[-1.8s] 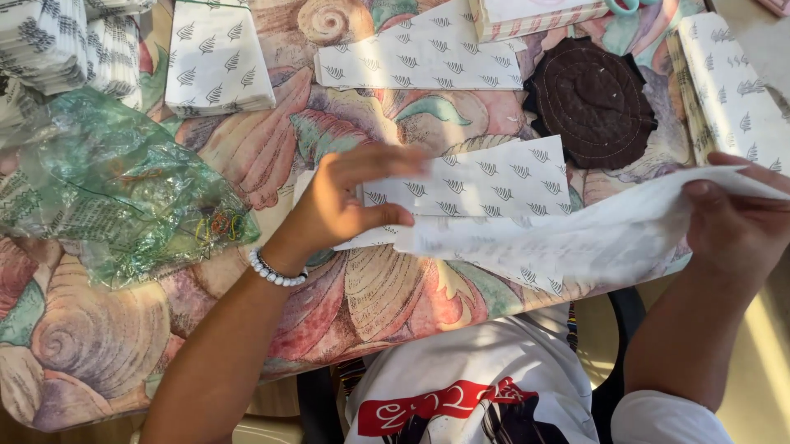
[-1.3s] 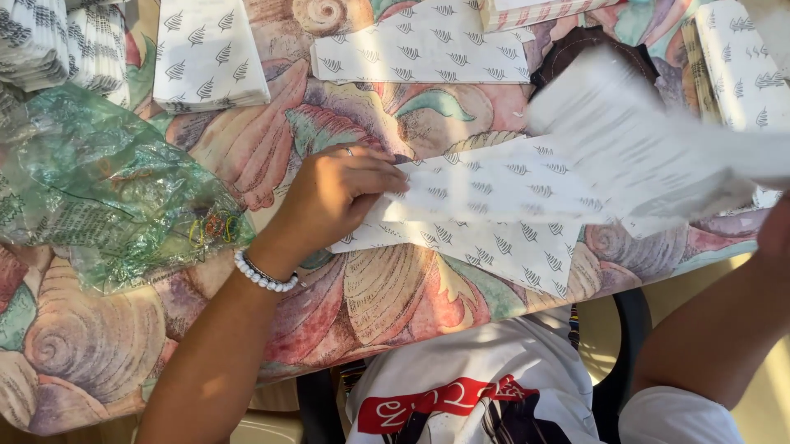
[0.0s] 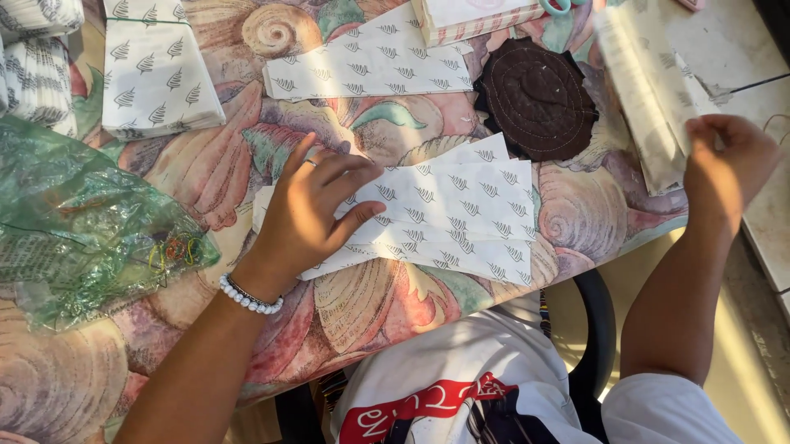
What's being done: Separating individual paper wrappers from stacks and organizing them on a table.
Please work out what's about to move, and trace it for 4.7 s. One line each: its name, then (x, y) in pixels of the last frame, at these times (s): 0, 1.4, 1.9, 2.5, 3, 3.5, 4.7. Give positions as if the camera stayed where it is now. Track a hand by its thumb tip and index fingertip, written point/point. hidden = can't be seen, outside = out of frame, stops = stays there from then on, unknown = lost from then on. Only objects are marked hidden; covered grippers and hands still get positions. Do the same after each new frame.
white leaf-print paper wrappers: (648, 92) (463, 180) (539, 140) (605, 106) (453, 208) (453, 208) hidden
white leaf-print paper wrappers: hidden (643, 41) (643, 41) (643, 41) (643, 41) (652, 85) (453, 193)
left hand: (382, 204)/(379, 173) (362, 191)/(344, 173) (360, 232)/(358, 220) (331, 217)/(356, 211) (392, 224)/(408, 182) (395, 232)/(386, 209) (354, 187)/(334, 176)
right hand: (692, 124)/(695, 122) (536, 151)/(546, 129) unknown

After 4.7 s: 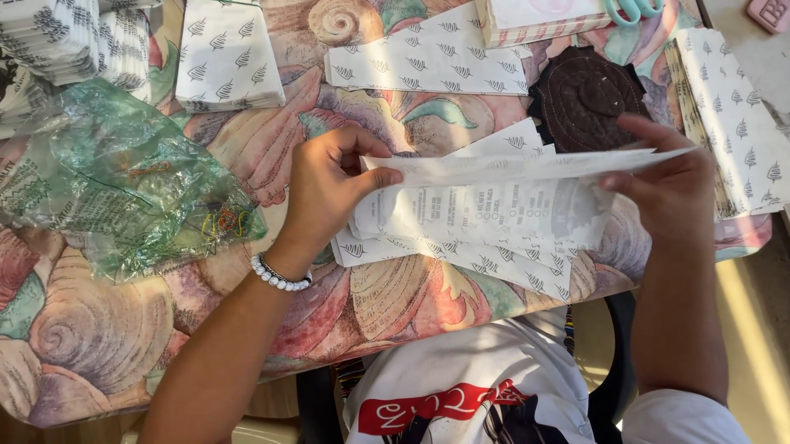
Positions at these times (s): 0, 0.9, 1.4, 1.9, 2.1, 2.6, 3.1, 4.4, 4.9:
white leaf-print paper wrappers: (500, 191) (547, 170) (571, 160) (494, 215) (494, 215) (494, 215) (494, 215) hidden hidden
white leaf-print paper wrappers: (734, 117) (734, 117) (734, 117) (734, 117) (734, 117) (734, 117) (748, 97) (519, 167) (636, 158)
left hand: (404, 174)/(386, 161) (401, 168)/(411, 150) (420, 237)/(391, 203) (438, 280)/(462, 154) (428, 274)/(444, 170) (438, 277)/(429, 180) (427, 262)/(440, 171) (406, 166)/(393, 149) (370, 166)/(389, 163)
right hand: (606, 182)/(630, 127) (637, 148)/(669, 122) (667, 140)/(671, 131) (510, 228)/(478, 111) (487, 251)/(473, 147) (708, 136)/(749, 136) (716, 149)/(715, 169) (599, 148)/(622, 124) (740, 170)/(768, 166)

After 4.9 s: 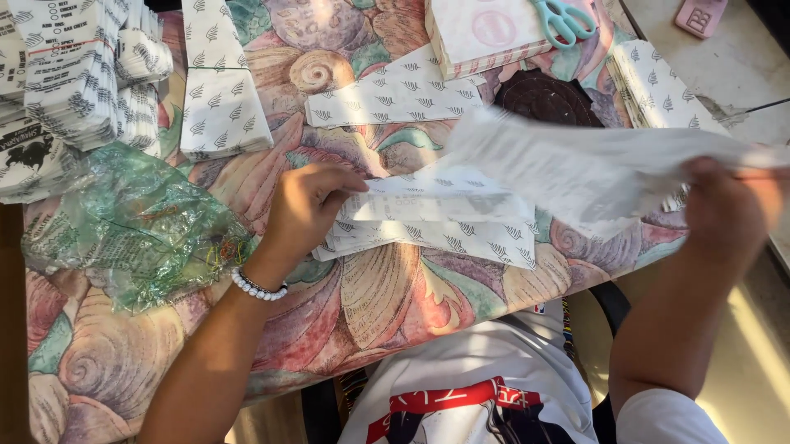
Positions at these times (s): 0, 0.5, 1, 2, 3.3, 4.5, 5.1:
white leaf-print paper wrappers: (586, 160) (509, 208) (539, 167) (449, 210) hidden hidden hidden
white leaf-print paper wrappers: (667, 99) (667, 99) (667, 99) (660, 104) (505, 200) (491, 194) (453, 225)
left hand: (349, 189)/(365, 186) (394, 227)/(391, 175) (334, 211)/(366, 201) (392, 204)/(392, 178) (372, 191)/(362, 181) (336, 183)/(363, 184) (402, 240)/(399, 214)
right hand: (687, 161)/(711, 155) (585, 173)/(605, 144) (605, 181)/(597, 171) (682, 138)/(700, 141) (614, 163)/(631, 153) (568, 210)/(550, 188) (678, 162)/(686, 182)

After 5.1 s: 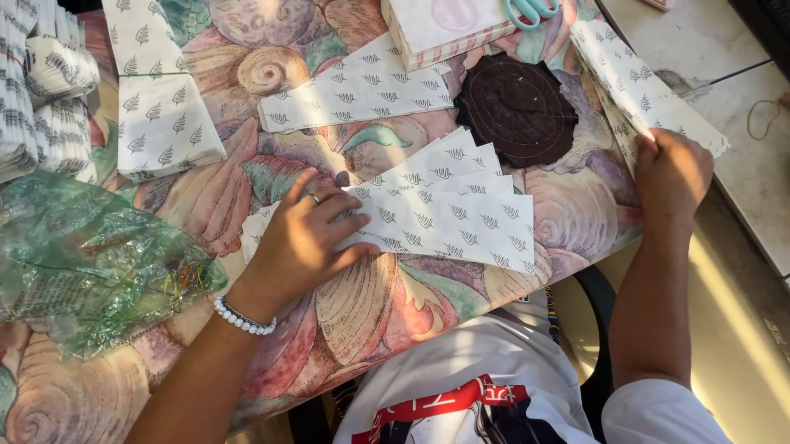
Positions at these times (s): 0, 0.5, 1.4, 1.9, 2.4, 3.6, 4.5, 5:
white leaf-print paper wrappers: (636, 89) (625, 63) (411, 196) (455, 192) (514, 217) (419, 213) (421, 218) hidden
white leaf-print paper wrappers: hidden hidden (586, 104) (586, 104) (586, 104) (586, 104) (539, 99) (428, 238)
left hand: (372, 247)/(366, 220) (359, 224)/(347, 201) (340, 199)/(331, 189) (330, 191)/(320, 185) (359, 249)/(335, 167) (320, 207)/(336, 181) (350, 211)/(341, 173) (367, 226)/(376, 225)
right hand: (645, 137)/(654, 158) (667, 123)/(656, 145) (517, 166)/(543, 133) (587, 151)/(608, 119) (601, 170)/(621, 144) (516, 227)/(476, 199) (599, 147)/(608, 144) (494, 229)/(503, 229)

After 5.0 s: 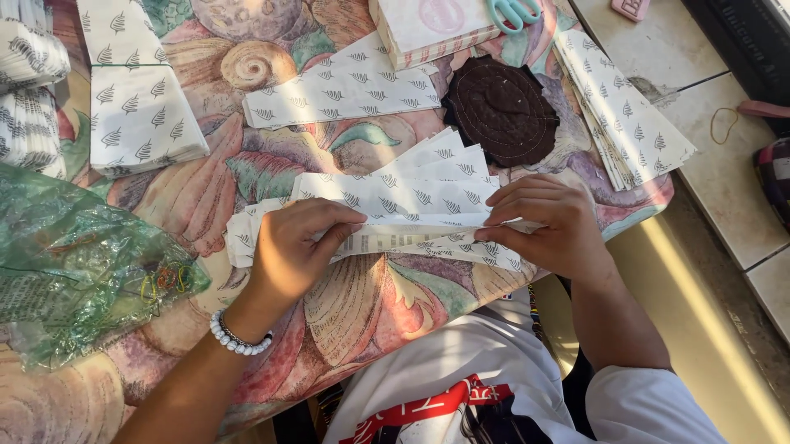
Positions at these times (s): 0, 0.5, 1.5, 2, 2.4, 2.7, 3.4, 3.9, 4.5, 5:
white leaf-print paper wrappers: (420, 232) (435, 225) (447, 218) (612, 157) (466, 221) (472, 231) (475, 206) (484, 193) (423, 217) (423, 217)
white leaf-print paper wrappers: (620, 109) (620, 109) (620, 109) (620, 109) (620, 109) (620, 109) (620, 109) (620, 109) (620, 109) (608, 98)
left hand: (354, 223)/(363, 222) (359, 223)/(363, 221) (346, 221)/(331, 206) (301, 217)/(335, 217) (358, 225)/(344, 169) (352, 227)/(353, 201) (377, 258)/(377, 233) (305, 223)/(348, 202) (371, 239)/(381, 212) (336, 207)/(335, 208)
right hand: (480, 226)/(489, 226) (510, 213)/(517, 189) (532, 181)/(552, 169) (684, 169)/(724, 134) (523, 195)/(534, 183) (536, 188)/(541, 177) (547, 178)/(565, 151) (554, 178)/(550, 167) (583, 143)/(607, 127) (612, 133)/(615, 141)

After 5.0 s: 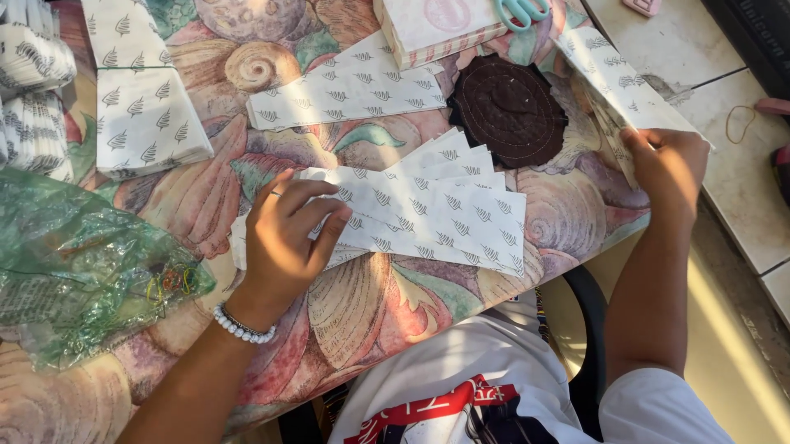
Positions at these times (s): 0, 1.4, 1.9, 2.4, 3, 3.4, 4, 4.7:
white leaf-print paper wrappers: (621, 96) (428, 205) (527, 206) (573, 120) (425, 221) (425, 221) (425, 221) hidden
white leaf-print paper wrappers: hidden (622, 97) (622, 97) (622, 97) (622, 97) (623, 96) (427, 194) (414, 206)
left hand: (341, 208)/(341, 209) (332, 196)/(326, 187) (351, 244)/(335, 168) (329, 229)/(345, 219) (380, 258)/(385, 225) (377, 253)/(360, 226) (352, 233)/(326, 158) (347, 207)/(338, 197)
right hand: (624, 132)/(627, 140) (537, 168)/(560, 130) (650, 157)/(686, 121) (683, 128)/(664, 126) (589, 156)/(602, 125) (641, 143)/(648, 160) (512, 196)/(533, 177) (515, 170)/(536, 146)

